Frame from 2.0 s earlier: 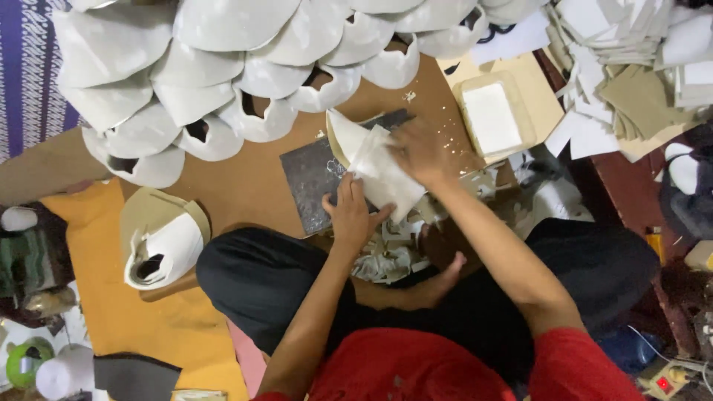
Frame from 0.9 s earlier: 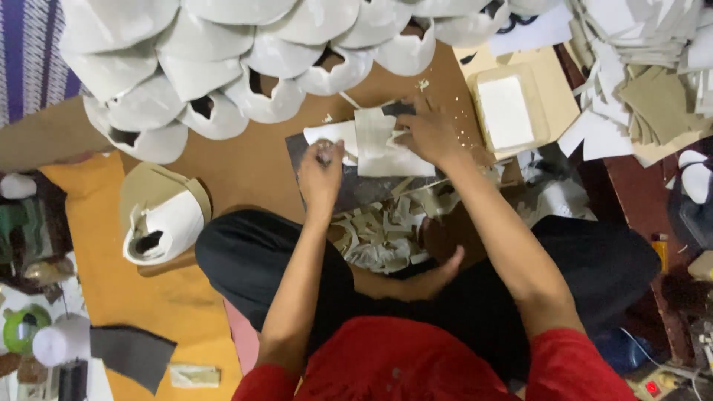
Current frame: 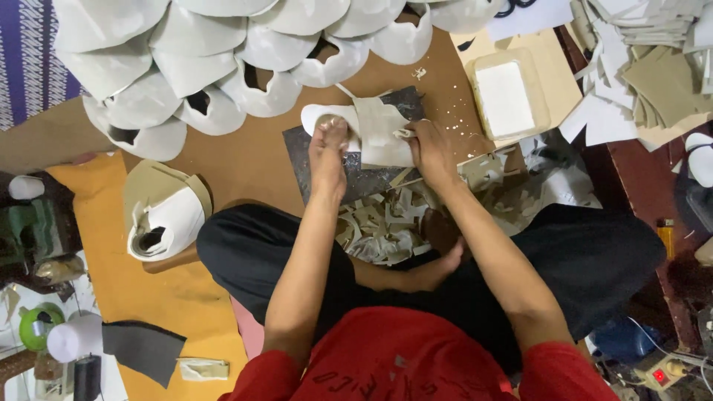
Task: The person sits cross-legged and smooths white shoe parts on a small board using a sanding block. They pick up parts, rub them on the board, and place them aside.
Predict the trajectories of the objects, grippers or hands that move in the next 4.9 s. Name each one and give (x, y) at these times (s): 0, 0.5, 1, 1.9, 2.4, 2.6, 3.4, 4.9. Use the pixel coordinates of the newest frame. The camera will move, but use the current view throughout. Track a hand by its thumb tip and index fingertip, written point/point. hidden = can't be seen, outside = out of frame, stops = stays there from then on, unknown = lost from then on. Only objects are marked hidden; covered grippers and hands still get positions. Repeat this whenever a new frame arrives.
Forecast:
white shoe upper with cream lining: (369, 130) (372, 134) (375, 136) (375, 138) (380, 137) stops
small whitish sanding block: (404, 134) (407, 136) (399, 151) (391, 117) (386, 98) hidden hidden (426, 104)
left hand: (342, 126)/(339, 123) (331, 140)/(311, 97) (355, 134)/(372, 132) (367, 137)/(369, 128) (376, 157)/(376, 127) (376, 153)/(378, 131) (380, 158)/(394, 128) (411, 168)/(412, 127)
right hand: (411, 133)/(407, 128) (414, 135)/(409, 129) (399, 151)/(400, 151) (392, 149)/(384, 151) (390, 102)/(387, 94) (401, 134)/(399, 133) (426, 149)/(422, 151) (432, 105)/(427, 100)

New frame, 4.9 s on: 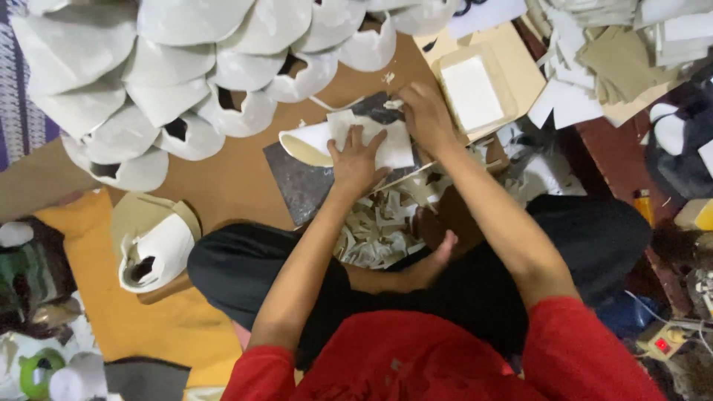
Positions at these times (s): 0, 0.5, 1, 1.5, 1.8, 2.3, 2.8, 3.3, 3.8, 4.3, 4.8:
white shoe upper with cream lining: (356, 139) (359, 137) (349, 138) (351, 139) (351, 145) (356, 137) (333, 134) stops
small whitish sanding block: (393, 105) (410, 140) (384, 145) (376, 111) (354, 112) (402, 143) (389, 135) (371, 128) (361, 154) (379, 110) (370, 136)
left hand: (387, 167)/(383, 129) (386, 169)/(383, 131) (382, 170)/(359, 140) (352, 155)/(354, 141) (340, 155)/(341, 131) (344, 145)/(349, 138) (383, 165)/(366, 141) (371, 158)/(367, 157) (366, 159)/(366, 153) (363, 156)/(360, 153) (360, 158)/(360, 160)
right hand: (399, 105)/(394, 101) (411, 142)/(405, 137) (388, 144)/(382, 148) (379, 115)/(373, 109) (356, 113)/(353, 109) (402, 143)/(401, 136) (390, 136)/(390, 135) (371, 135)/(367, 129) (368, 152)/(359, 147) (381, 118)/(374, 111) (373, 142)/(367, 138)

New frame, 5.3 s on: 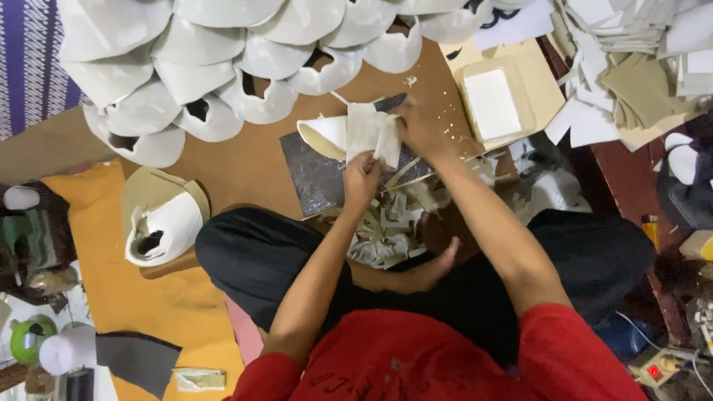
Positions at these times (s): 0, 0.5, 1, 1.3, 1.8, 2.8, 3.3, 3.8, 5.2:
white shoe upper with cream lining: (358, 133) (388, 119) (379, 148) (386, 152) (391, 150) (367, 152) (366, 151) (365, 148) (371, 149)
small whitish sanding block: (406, 135) (426, 132) (410, 147) (434, 125) (491, 87) (382, 141) (383, 114) (380, 159) (382, 126)
left hand: (382, 158)/(382, 152) (366, 132)/(365, 115) (345, 139)/(329, 144) (351, 155)/(341, 126) (401, 164)/(404, 138) (370, 178)/(340, 155) stops
right hand: (396, 117)/(390, 114) (426, 135)/(423, 119) (406, 151)/(409, 141) (441, 127)/(440, 113) (493, 88)/(499, 88) (382, 141)/(378, 131) (384, 125)/(383, 118) (385, 152)/(383, 146) (385, 129)/(383, 125)

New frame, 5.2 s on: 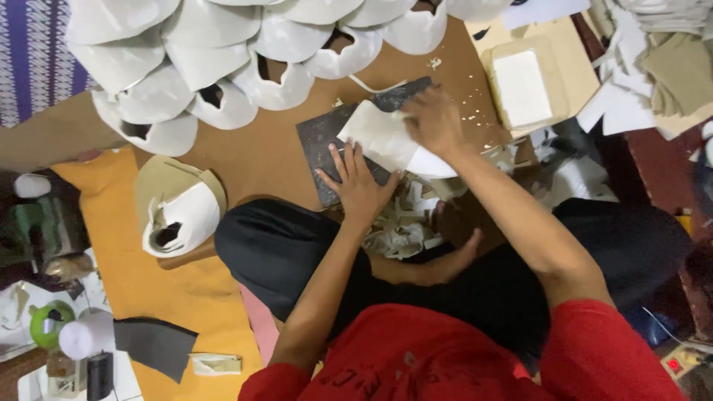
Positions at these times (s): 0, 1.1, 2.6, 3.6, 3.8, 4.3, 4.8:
white shoe upper with cream lining: (390, 141) (387, 140) (399, 144) (406, 148) (408, 150) (410, 141) (391, 144)
small whitish sanding block: (401, 116) (394, 101) (430, 113) (344, 152) (345, 152) (378, 178) (419, 136)
left hand: (394, 172)/(356, 147) (395, 174)/(355, 147) (383, 174)/(354, 150) (389, 86)/(383, 93) (379, 101)/(371, 103) (377, 110)/(380, 95) (384, 158)/(379, 139)
right hand: (404, 119)/(402, 115) (393, 107)/(395, 98) (427, 116)/(428, 106) (357, 154)/(344, 148) (353, 144)/(347, 141) (383, 192)/(374, 177) (409, 145)/(407, 138)

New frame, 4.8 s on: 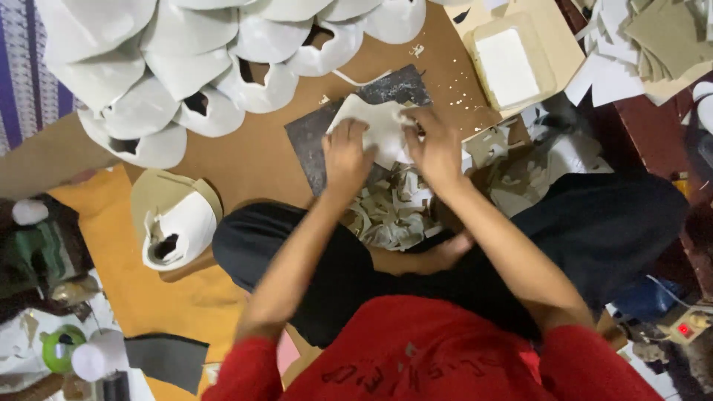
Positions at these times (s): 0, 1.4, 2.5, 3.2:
white shoe upper with cream lining: (381, 130) (377, 123) (391, 132) (398, 151)
small whitish sanding block: (408, 119) (395, 117) (417, 49) (426, 61)
left hand: (376, 146)/(369, 127) (389, 158)/(363, 142) (342, 104)/(328, 89) (321, 101)/(334, 91)
right hand: (399, 130)/(397, 122) (397, 119)/(393, 118) (408, 54)/(423, 57) (398, 116)/(389, 117)

